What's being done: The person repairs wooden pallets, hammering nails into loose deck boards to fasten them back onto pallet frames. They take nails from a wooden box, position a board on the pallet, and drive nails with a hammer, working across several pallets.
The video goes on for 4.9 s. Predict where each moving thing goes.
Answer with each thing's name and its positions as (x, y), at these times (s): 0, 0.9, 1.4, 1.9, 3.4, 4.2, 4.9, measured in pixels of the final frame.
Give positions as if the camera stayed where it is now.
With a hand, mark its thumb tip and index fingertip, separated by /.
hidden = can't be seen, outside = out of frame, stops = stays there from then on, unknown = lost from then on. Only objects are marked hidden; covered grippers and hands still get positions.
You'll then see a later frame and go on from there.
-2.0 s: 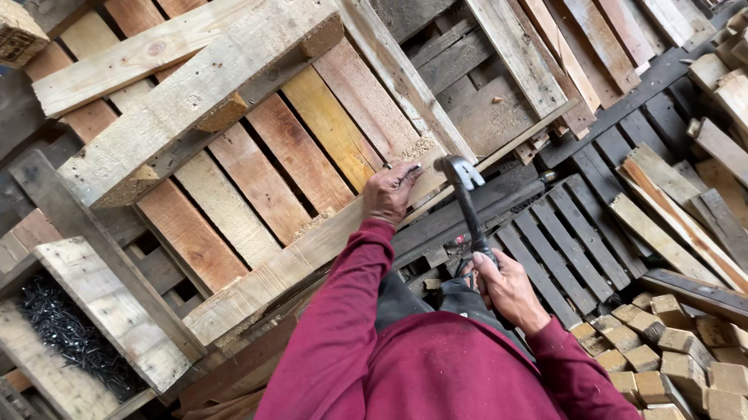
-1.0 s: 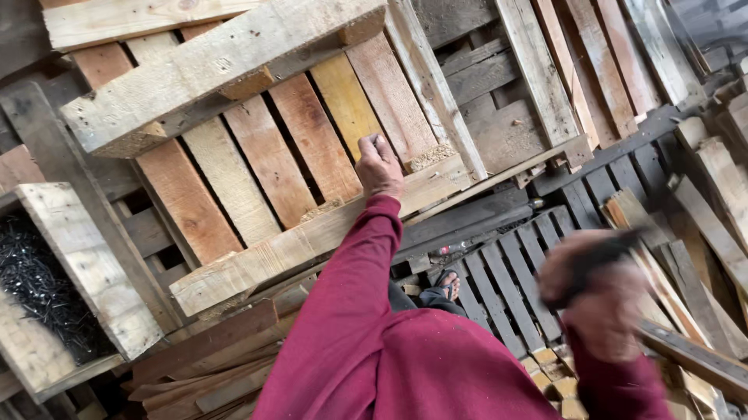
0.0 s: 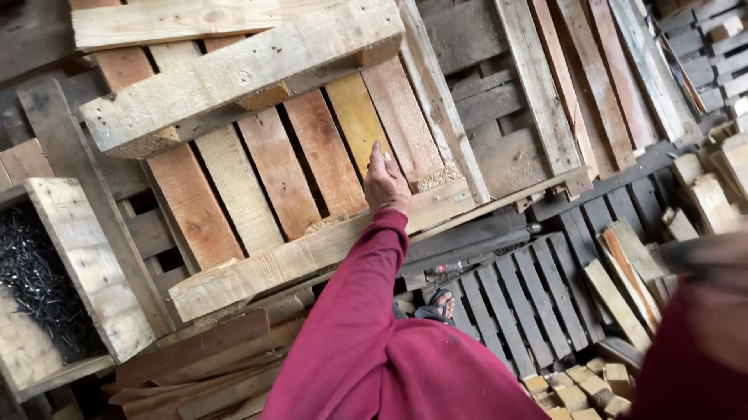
claw hammer: (707, 259) (465, 222) (391, 227) (308, 233) (172, 185) (272, 211) (227, 181)
left hand: (385, 152)/(377, 142) (377, 144)/(368, 128) (315, 168)/(320, 181) (207, 311)/(210, 305) (194, 262)/(184, 262) (218, 267)/(220, 270) (231, 266)/(227, 273)
right hand: (678, 304)/(636, 290) (459, 237)/(459, 253) unknown

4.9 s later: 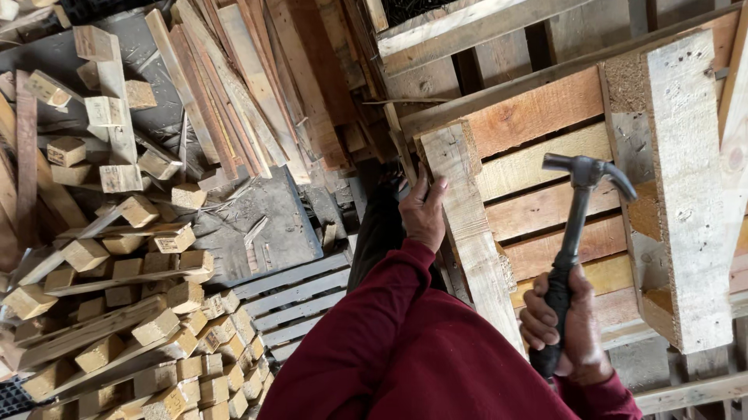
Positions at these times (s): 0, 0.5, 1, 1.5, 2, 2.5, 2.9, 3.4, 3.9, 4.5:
claw hammer: (570, 239) (512, 245) (517, 238) (500, 210) (493, 203) (500, 202) (596, 243) (513, 220) (489, 267) (494, 254)
handful of nails: hidden hidden hidden hidden hidden hidden (399, 196) (413, 174) (406, 209) (417, 158)
left hand: (442, 180)/(428, 164) (438, 182)/(428, 163) (438, 181)/(435, 166) (441, 172)/(428, 154) (442, 169)/(437, 160) (445, 170)/(441, 160) (387, 177)/(398, 182) (400, 156)/(410, 154) (397, 168)/(399, 178) (431, 154)/(434, 153)
right hand: (569, 272)/(536, 297) (535, 277)/(506, 306) (530, 279)/(503, 303) (514, 238)/(505, 246) (512, 230)/(500, 230) (503, 223)/(499, 227) (541, 235)/(533, 230) (510, 256)/(510, 258) (485, 300)/(485, 300) (495, 289)/(488, 299)

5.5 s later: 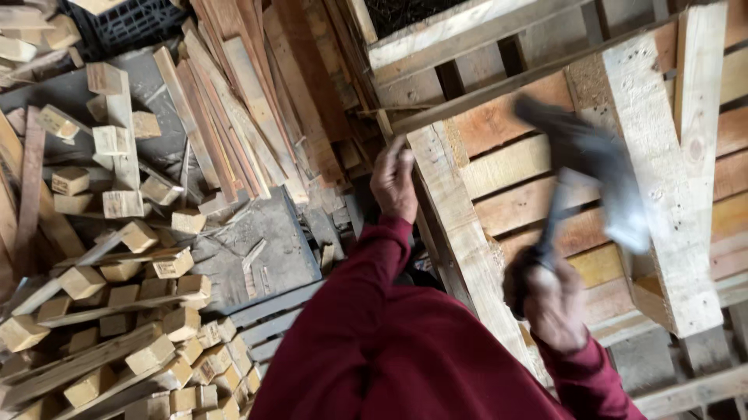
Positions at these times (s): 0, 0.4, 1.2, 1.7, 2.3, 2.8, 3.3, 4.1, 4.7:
claw hammer: (556, 210) (558, 183) (478, 212) (479, 207) (487, 191) (493, 235) (497, 325) (430, 390) (416, 361)
handful of nails: hidden hidden hidden hidden hidden (389, 198) (420, 219) (494, 265) (460, 282)
left hand: (410, 150)/(406, 140) (396, 166)/(405, 175) (396, 170)/(403, 178) (397, 169)/(406, 178) (394, 165)/(408, 172) (379, 174)/(392, 179) (411, 201)/(417, 200) (510, 252)/(502, 256) (481, 253)/(475, 270)
right hand: (538, 272)/(519, 264) (548, 248)/(536, 253) (500, 227)/(494, 241) (501, 224)/(492, 232) (506, 226)/(499, 226) (499, 271)/(497, 278) (496, 370)/(485, 371) (405, 395)/(390, 392) (396, 371)/(380, 375)

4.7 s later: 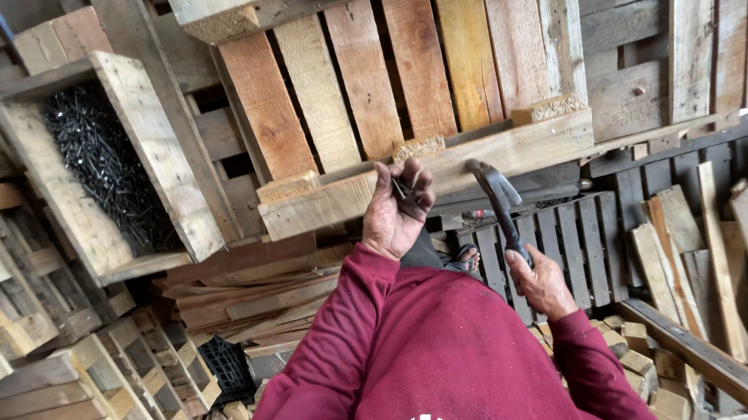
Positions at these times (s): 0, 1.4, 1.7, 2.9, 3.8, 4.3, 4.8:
claw hammer: (507, 224) (519, 205) (527, 207) (498, 224) (716, 284) outside outside
handful of nails: (406, 195) (476, 252) (467, 241) (417, 158) (360, 117) (360, 107) (361, 100)
left hand: (377, 167)/(395, 176) (466, 228)/(467, 207) (440, 203)/(454, 211) (433, 162)/(428, 157) (381, 108)/(383, 104) (366, 91)/(370, 96) (361, 94)/(356, 86)
right hand: (509, 251)/(511, 265) (492, 257)/(499, 246) (501, 257)/(508, 247) (485, 262)/(489, 260) (582, 295)/(558, 266) (624, 249)/(594, 255) (689, 265)/(646, 261)

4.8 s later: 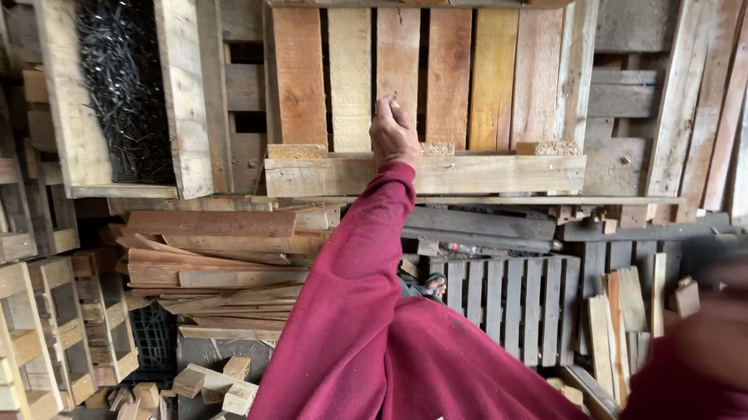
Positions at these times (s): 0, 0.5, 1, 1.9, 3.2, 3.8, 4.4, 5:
claw hammer: (715, 259) (708, 294) (702, 323) (493, 243) (473, 246) (483, 249) (633, 340) (469, 234)
handful of nails: (389, 103) (389, 104) (389, 103) (383, 166) (389, 151) (404, 176) (372, 128) (367, 125)
left hand: (391, 97)/(388, 89) (391, 103)/(388, 94) (390, 96)/(390, 98) (380, 152)/(386, 141) (403, 174)/(396, 176) (416, 180)/(416, 174) (374, 121)/(373, 112) (372, 114)/(373, 112)
right hand: (649, 298)/(613, 292) (577, 271)/(560, 272) (582, 266)/(546, 252) (478, 272)/(474, 277) (469, 270)/(464, 283) (476, 284)/(468, 282) (533, 311)/(518, 289) (481, 259)/(484, 276)

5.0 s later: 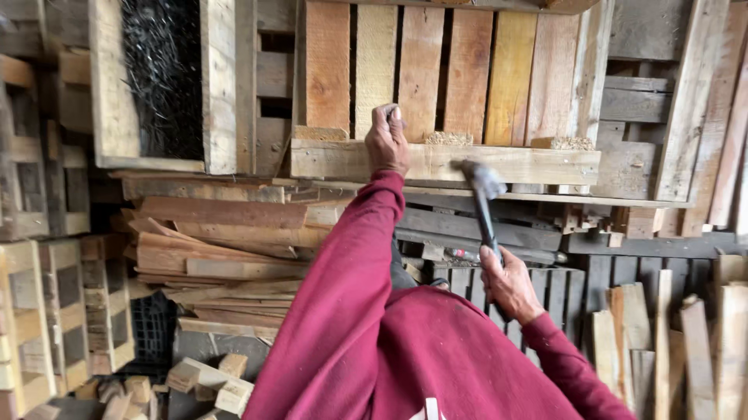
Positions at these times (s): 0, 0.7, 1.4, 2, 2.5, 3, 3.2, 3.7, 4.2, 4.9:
claw hammer: (485, 222) (686, 221) (470, 207) (414, 116) (198, 22) (205, 23) stops
wooden pallet with multicolored boards: (444, 64) (444, 64) (444, 64) (444, 64) (444, 64) outside (443, 13) outside outside (563, 36)
left hand: (395, 104)/(396, 103) (394, 105)/(395, 99) (392, 105)/(391, 101) (343, 104)/(361, 117) (192, 64)/(166, 70) (362, 96)/(367, 101) (389, 41)/(399, 53) outside outside outside
right hand: (494, 249)/(497, 266) (620, 224)/(595, 234) (473, 240)/(473, 256) (429, 164)/(434, 178) (265, 73)/(259, 47) outside outside outside outside (606, 34)/(603, 33)

